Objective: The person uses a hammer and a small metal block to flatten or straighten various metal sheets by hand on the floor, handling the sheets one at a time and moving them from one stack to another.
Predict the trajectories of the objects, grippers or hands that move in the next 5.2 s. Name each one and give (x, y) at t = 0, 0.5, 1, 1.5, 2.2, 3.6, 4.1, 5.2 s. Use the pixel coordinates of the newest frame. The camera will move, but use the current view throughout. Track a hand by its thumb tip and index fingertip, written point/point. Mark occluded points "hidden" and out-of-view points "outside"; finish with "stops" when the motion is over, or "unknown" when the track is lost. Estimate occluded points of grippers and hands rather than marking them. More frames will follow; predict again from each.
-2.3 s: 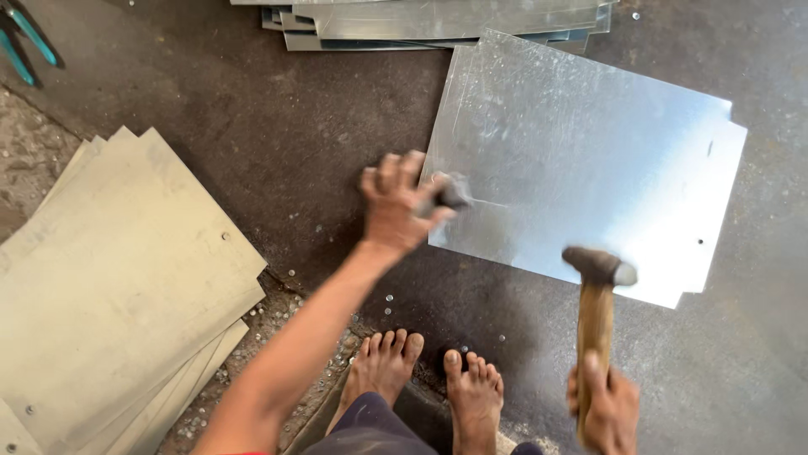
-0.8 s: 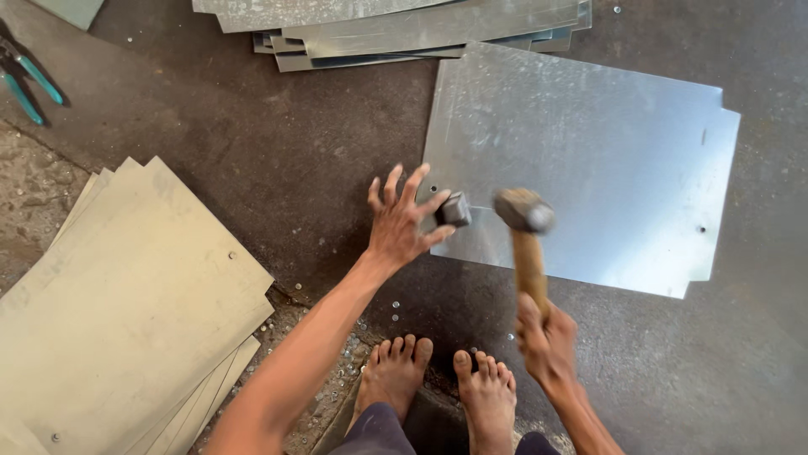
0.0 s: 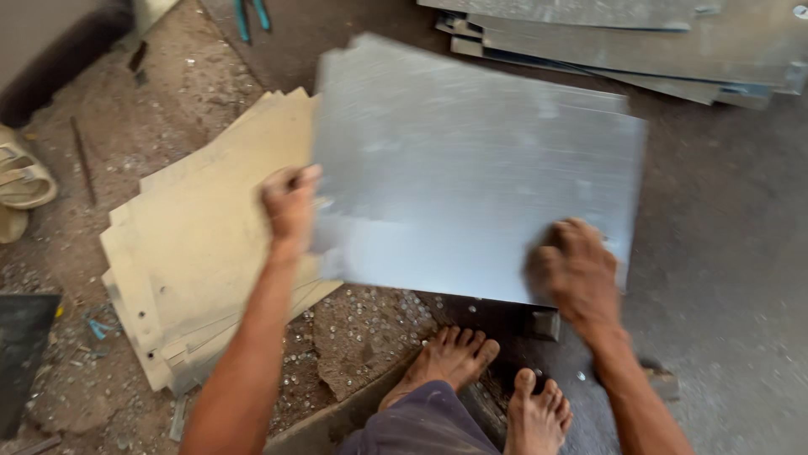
wooden-handled hammer: (659, 385) (659, 385) (659, 385) (659, 385) (674, 450) outside outside (606, 271)
small square metal block: (544, 325) (544, 325) (544, 325) (544, 325) (649, 284) (693, 275) (541, 153) (558, 220)
notched metal sheet: (473, 177) (239, 198) (414, 199) stops
speckled notched metal sheet: (568, 10) (568, 10) outside (577, 101) (664, 158) stops
left hand: (311, 174)/(316, 186) (352, 187)/(335, 161) outside (420, 136)/(412, 125) (640, 310)/(658, 275) (683, 299)/(704, 263) (553, 173)/(550, 138) (560, 242)/(557, 205)
right hand: (548, 254)/(563, 230) (443, 277)/(443, 250) (569, 278)/(578, 261) (662, 215)/(699, 183) outside (765, 403)/(715, 403) (512, 408)/(516, 390) (604, 310)/(586, 341)

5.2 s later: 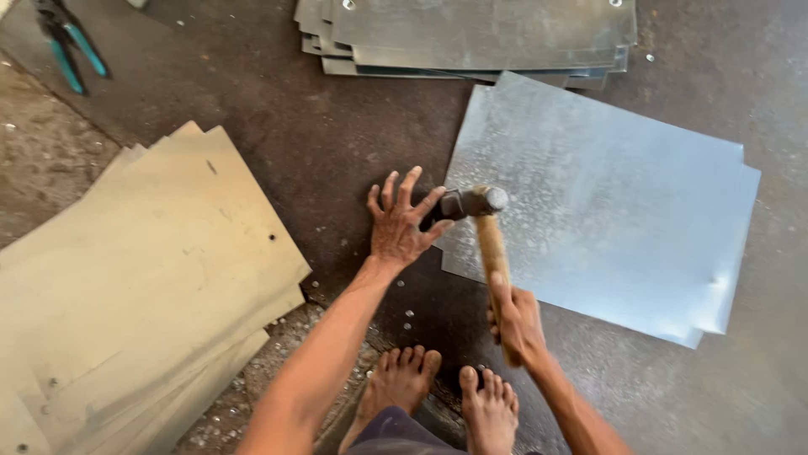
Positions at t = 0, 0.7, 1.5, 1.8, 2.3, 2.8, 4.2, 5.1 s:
wooden-handled hammer: (490, 246) (540, 353) (573, 358) (573, 358) (573, 358) (573, 358) (598, 371) (722, 309)
small square metal block: (449, 206) (464, 270) (452, 299) (448, 310) (448, 310) (448, 310) (530, 256) (570, 243)
speckled notched metal sheet: (600, 209) (600, 209) (261, 236) (135, 302) (104, 302) (121, 292) stops
notched metal sheet: (480, 28) (480, 28) (480, 28) (480, 28) (480, 28) (488, 28) (473, 169) (473, 169)
left hand: (453, 227)/(441, 194) (460, 258)/(454, 227) (133, 277)/(119, 274) (230, 262)/(193, 255) (247, 211)/(185, 189) (372, 44)/(337, 46) (534, 279)/(537, 241) (571, 269)/(573, 232)
right hand: (504, 279)/(500, 310) (541, 385)/(548, 392) (384, 276)/(388, 243) (321, 330)/(312, 291) (435, 279)/(439, 251) (452, 267)/(458, 240) (595, 403)/(627, 395) (690, 351)/(656, 342)

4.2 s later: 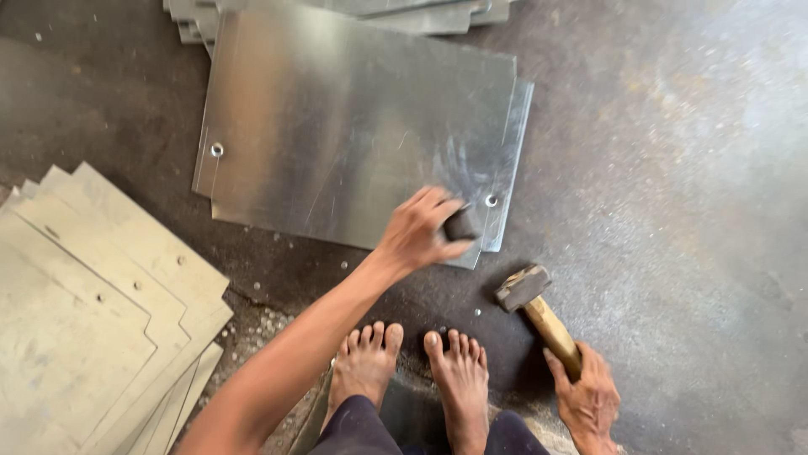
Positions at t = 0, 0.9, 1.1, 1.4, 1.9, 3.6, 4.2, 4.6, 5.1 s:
wooden-handled hammer: (547, 325) (630, 240) (550, 251) (565, 351) (562, 366) (411, 250) (478, 297) (530, 309) (530, 309)
small square metal block: (460, 225) (499, 205) (503, 212) (419, 200) (501, 186) (378, 219) (388, 250) (401, 316) (401, 316)
notched metal sheet: (364, 136) (364, 136) (364, 136) (364, 136) (377, 151) (485, 158) (485, 158) (480, 156) (130, 304)
left hand: (463, 247)/(458, 209) (503, 230)/(498, 193) (503, 232)/(498, 195) (429, 222)/(414, 188) (502, 200)/(486, 170) (383, 237)/(365, 207) (395, 271)/(379, 235) (370, 181)/(365, 190) (81, 362)/(49, 360)
right hand: (547, 356)/(578, 342) (601, 290)/(578, 287) (544, 281)/(532, 299) (568, 382)/(565, 413) (551, 392)/(548, 408) (432, 279)/(440, 306) (489, 334)/(495, 344) (530, 248)/(558, 225) (273, 315)/(257, 275)

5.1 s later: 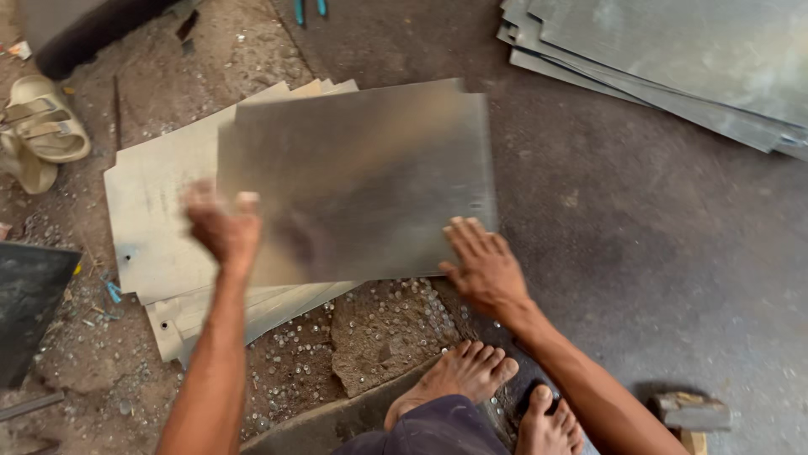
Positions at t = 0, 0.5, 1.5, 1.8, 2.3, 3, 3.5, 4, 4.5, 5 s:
wooden-handled hammer: (692, 427) (692, 427) (692, 427) (692, 427) (692, 427) outside (795, 394) (780, 440) outside (709, 345)
small square metal block: (531, 341) (531, 341) (531, 341) (531, 341) (546, 357) (740, 321) (727, 311) (704, 312) (659, 254) (493, 226)
notched metal sheet: (357, 183) (302, 174) (306, 167) (292, 174) stops
notched metal sheet: (682, 51) (682, 51) (711, 165) (671, 182) (678, 214) (666, 216) (666, 216) (666, 216) (702, 239) (664, 243)
left hand: (296, 200)/(277, 184) (510, 93)/(507, 63) (448, 168)/(432, 118) (512, 247)/(525, 230) (527, 373)/(549, 345) (728, 341)/(759, 306) (729, 338)/(755, 305) (696, 330)/(724, 297) (674, 280)/(676, 246) (498, 255)/(491, 218)
right hand: (443, 265)/(450, 225) (542, 292)/(556, 268) (645, 259)/(692, 232) (617, 307)/(650, 287) (783, 341)/(797, 342) outside (742, 425)/(697, 437) outside outside (681, 386)/(642, 398)

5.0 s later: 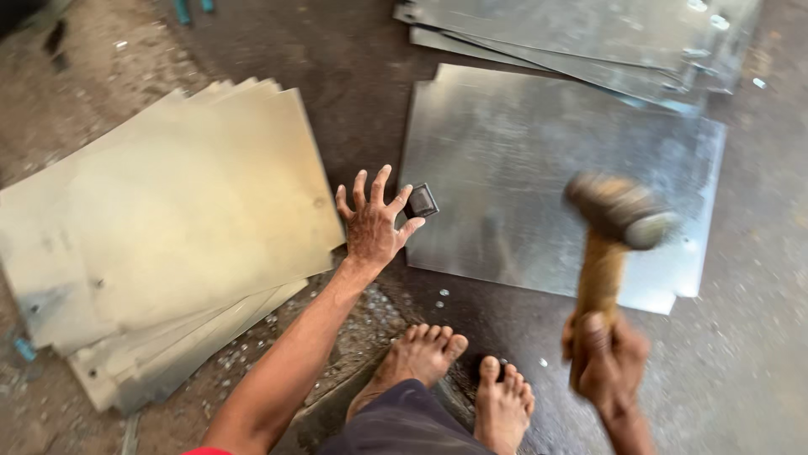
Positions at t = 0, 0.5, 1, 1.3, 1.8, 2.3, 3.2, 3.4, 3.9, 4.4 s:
wooden-handled hammer: (603, 272) (458, 229) (515, 301) (606, 370) (629, 363) (629, 363) (629, 363) (629, 363) (653, 419) (703, 389)
small square metal block: (420, 201) (427, 208) (449, 251) (499, 340) (499, 340) (499, 340) (499, 340) (499, 340) (509, 352) (657, 246)
notched metal sheet: (562, 183) (562, 183) (562, 183) (564, 180) (332, 184) (194, 200) (218, 207) stops
notched metal sheet: (568, 25) (568, 25) (568, 25) (568, 25) (568, 25) (568, 25) (534, 134) (516, 217) (526, 157) (526, 157)
left hand: (427, 228)/(414, 193) (423, 228)/(408, 194) (442, 261)/(429, 228) (429, 179)/(403, 169) (170, 200)/(163, 201) (340, 193)/(287, 153) (500, 205)/(492, 211) (525, 300)/(519, 308) (489, 354)/(531, 345) (650, 267)/(654, 239)
right hand: (597, 315)/(571, 335) (473, 267)/(478, 288) (522, 339)/(528, 338) (638, 370)/(657, 362) (444, 234)/(451, 200) (549, 84)/(556, 70) (616, 280)/(618, 279) (663, 333)/(661, 325) (627, 444)/(662, 446) (678, 414)/(649, 418)

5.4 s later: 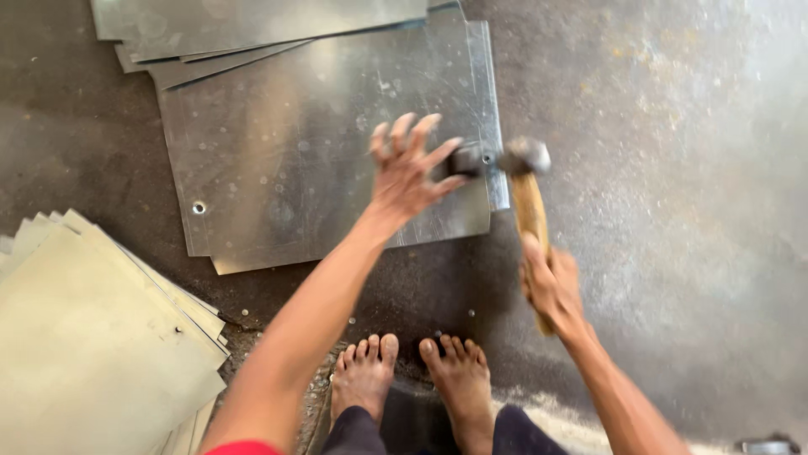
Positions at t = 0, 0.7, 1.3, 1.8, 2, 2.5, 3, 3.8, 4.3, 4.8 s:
wooden-handled hammer: (529, 212) (570, 297) (432, 252) (332, 264) (343, 274) (524, 283) (551, 323) stops
small square metal block: (465, 159) (419, 145) (304, 248) (296, 254) (302, 251) (363, 319) (363, 319) (363, 319) (363, 319) hidden
notched metal sheet: (331, 149) (391, 124) (279, 227) (279, 227) (279, 227) (306, 203) (250, 252) outside (24, 354) (24, 354)
notched metal sheet: outside outside outside outside outside outside outside outside (211, 32) (337, 187)
left hand: (469, 185)/(456, 146) (420, 172)/(395, 136) (313, 276)/(286, 246) (306, 282)/(279, 252) (306, 276)/(280, 248) (319, 271)/(259, 250) (164, 302)/(164, 304) (158, 336)/(122, 323) (209, 130)/(235, 135) (388, 290)/(402, 298)
right hand: (532, 246)/(530, 278) (563, 326)/(560, 349) (449, 297)/(455, 313) (351, 319)/(369, 329) (324, 327)/(352, 322) (528, 308)/(545, 294) (414, 228)/(426, 185) (369, 16)/outside (348, 124)/(353, 116) (561, 216)/(564, 206)

